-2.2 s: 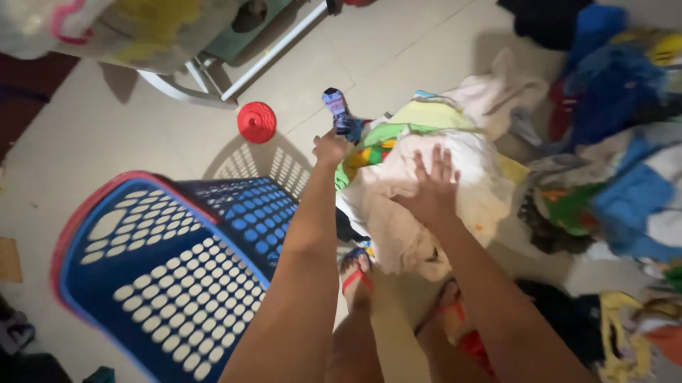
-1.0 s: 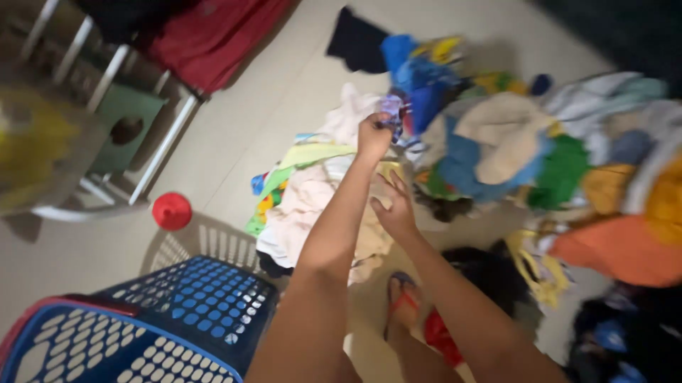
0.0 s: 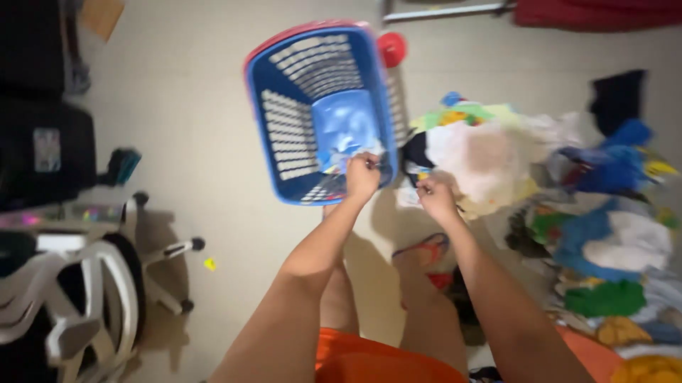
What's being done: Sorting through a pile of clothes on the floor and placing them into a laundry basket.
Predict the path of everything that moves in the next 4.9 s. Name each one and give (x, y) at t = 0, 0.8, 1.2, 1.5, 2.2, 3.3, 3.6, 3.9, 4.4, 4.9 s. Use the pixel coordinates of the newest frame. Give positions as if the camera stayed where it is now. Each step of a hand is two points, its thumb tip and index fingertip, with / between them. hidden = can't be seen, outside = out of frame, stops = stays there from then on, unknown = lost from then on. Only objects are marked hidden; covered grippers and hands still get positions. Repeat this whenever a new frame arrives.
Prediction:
white baby shirt with blue print: hidden (394, 156) (403, 171) (380, 175) (457, 142) (618, 288) (630, 289) (580, 322) (566, 318) (537, 244)
gray cloth and colorful blue garment: (341, 160) (358, 167) (365, 183) (366, 177) (386, 130) (430, 140) stops
gray and lavender socks: hidden (368, 163) (374, 173) (378, 154) (497, 137) outside outside outside (637, 365) (617, 319)
left hand: (372, 165)/(376, 159) (354, 171)/(357, 161) (363, 178)/(364, 169) (360, 156)/(358, 156) (373, 121)/(386, 112) (636, 252)/(654, 254) (645, 246)/(663, 247) (613, 335)/(637, 299) (619, 299)/(629, 297) (576, 213)/(573, 220)
right hand: (419, 189)/(416, 187) (372, 168)/(380, 149) (380, 181)/(388, 157) (382, 157)/(384, 154) (482, 123)/(468, 122) outside outside (660, 335)/outside (587, 332)/(652, 314) (640, 318)/(638, 308)

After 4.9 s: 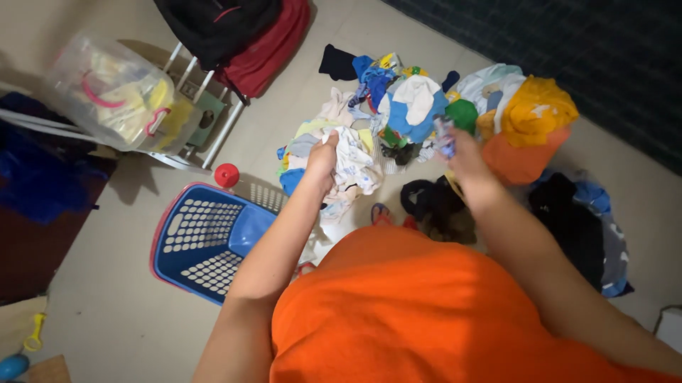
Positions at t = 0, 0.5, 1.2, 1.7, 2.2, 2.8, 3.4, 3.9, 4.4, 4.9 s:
pile of pastel clothes: (314, 154) (314, 154) (314, 154) (314, 154) (314, 154) (314, 154) (314, 154) (337, 191) (336, 197) (328, 194)
white baby shirt with blue print: (354, 160) (362, 137) (308, 160) (318, 175) (335, 186) (327, 199) (336, 200) (332, 211) (339, 215) (329, 213)
gray cloth and colorful blue garment: (296, 167) (296, 167) (296, 167) (296, 167) (296, 167) (296, 167) (296, 167) (313, 188) (319, 193) (311, 183)
gray and lavender socks: (444, 138) (415, 105) hidden hidden hidden hidden hidden hidden hidden hidden
left hand: (336, 131)/(347, 135) (340, 108)/(349, 106) (268, 175)/(263, 181) (297, 201)/(286, 193) (327, 209)/(315, 206) (299, 216)/(297, 213) (297, 210)/(290, 219) (296, 210)/(306, 207) (292, 204)/(303, 201) (275, 238)/(288, 233)
right hand: (450, 125)/(445, 124) (382, 143)/(370, 113) (349, 135)/(349, 134) (341, 145)/(340, 144) (343, 160)/(342, 160) (351, 181)/(352, 180) (360, 160)/(364, 155) (347, 167)/(363, 154) (346, 170)/(351, 164) (347, 173)/(349, 177)

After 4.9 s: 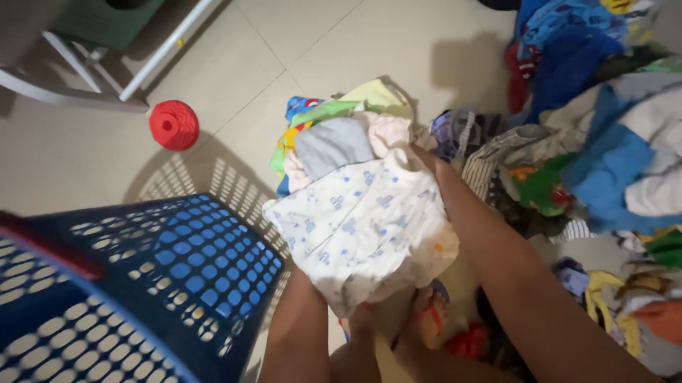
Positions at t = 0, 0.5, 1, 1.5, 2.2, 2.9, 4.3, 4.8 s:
pile of pastel clothes: (352, 170) (348, 123) outside outside (191, 319) (143, 325) stops
white baby shirt with blue print: (352, 226) (349, 235) outside outside outside hidden hidden hidden
gray cloth and colorful blue garment: (328, 151) (342, 53) outside outside hidden hidden hidden hidden
white and yellow garment with blue trim: hidden hidden hidden (292, 212) (292, 212) (292, 212) (145, 327) hidden
left hand: (231, 264)/(260, 249) outside/(158, 365) unknown
right hand: (406, 147)/(401, 150) (414, 154)/(385, 162) (22, 331)/(68, 325) outside (188, 336)/(195, 326) (362, 234)/(355, 228) (279, 322)/(285, 303) unknown

